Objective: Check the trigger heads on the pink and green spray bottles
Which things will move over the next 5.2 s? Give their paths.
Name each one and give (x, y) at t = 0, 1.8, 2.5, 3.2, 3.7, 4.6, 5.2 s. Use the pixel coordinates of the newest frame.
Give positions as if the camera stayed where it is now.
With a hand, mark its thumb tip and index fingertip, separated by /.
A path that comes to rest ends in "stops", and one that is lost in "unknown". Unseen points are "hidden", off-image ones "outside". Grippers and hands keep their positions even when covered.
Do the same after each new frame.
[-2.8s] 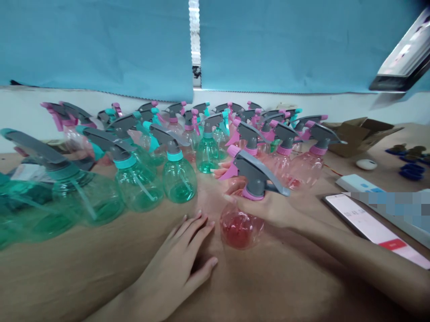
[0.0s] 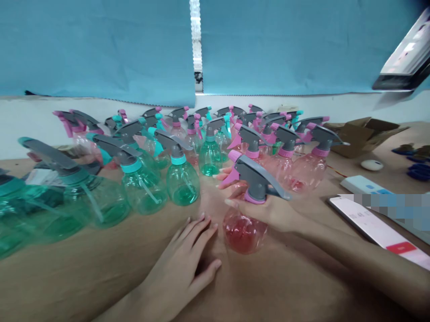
pink spray bottle with grey trigger head: (249, 210) (247, 214) (247, 215) (244, 208) (219, 178) (215, 170) (215, 170)
pink spray bottle with grey trigger head: (251, 154) (251, 154) (251, 154) (251, 154) (251, 154) (251, 154) (246, 165)
right hand: (229, 202)/(225, 194) (228, 213)/(232, 212) (242, 249)/(248, 205) (241, 232)/(250, 202) (213, 193)/(224, 170) (252, 183)/(255, 172) (241, 171)/(256, 155)

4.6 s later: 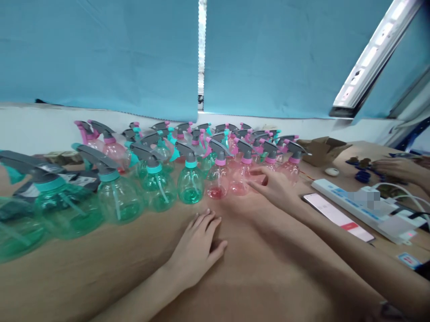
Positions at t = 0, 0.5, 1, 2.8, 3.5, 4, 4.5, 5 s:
pink spray bottle with grey trigger head: (241, 172) (242, 169) (260, 197) hidden (254, 197) (254, 197) (254, 197) (259, 196)
left hand: (223, 242)/(222, 222) (223, 239)/(223, 219) (241, 237)/(227, 204) (235, 242)/(233, 211) (234, 236)/(233, 218) stops
right hand: (248, 181)/(250, 173) (239, 173)/(249, 162) (257, 207)/(267, 187) unknown

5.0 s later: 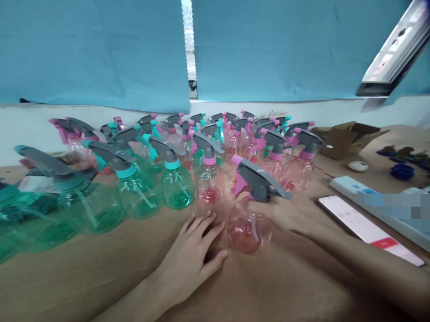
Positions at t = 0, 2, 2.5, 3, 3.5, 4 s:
pink spray bottle with grey trigger head: (252, 210) (248, 219) (248, 219) (249, 215) stops
right hand: (245, 203)/(249, 205) (231, 210)/(229, 210) (236, 213)/(233, 213) (239, 207)/(242, 211) (234, 206)/(242, 209) (233, 205)/(241, 208)

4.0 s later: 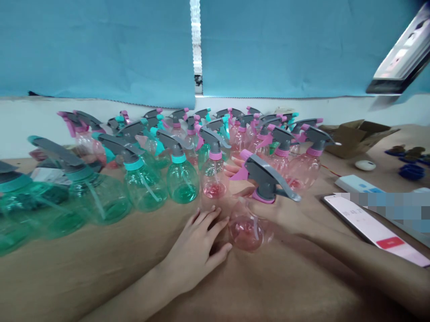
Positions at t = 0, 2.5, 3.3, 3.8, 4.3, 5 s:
pink spray bottle with grey trigger head: (255, 208) hidden (255, 213) (258, 213) (256, 217) (258, 183)

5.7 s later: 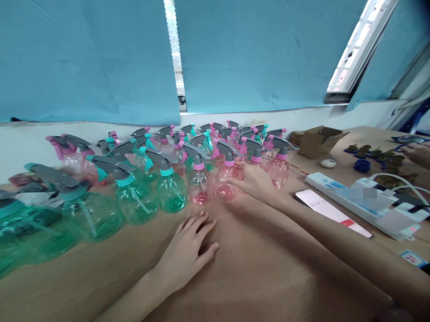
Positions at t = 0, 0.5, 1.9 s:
pink spray bottle with grey trigger head: (255, 161) (256, 167) (228, 233)
left hand: (214, 245)/(216, 225) (239, 226)/(242, 212) (230, 269)/(220, 222)
right hand: (225, 179)/(235, 164) (259, 172)/(266, 163) (218, 235)/(212, 214)

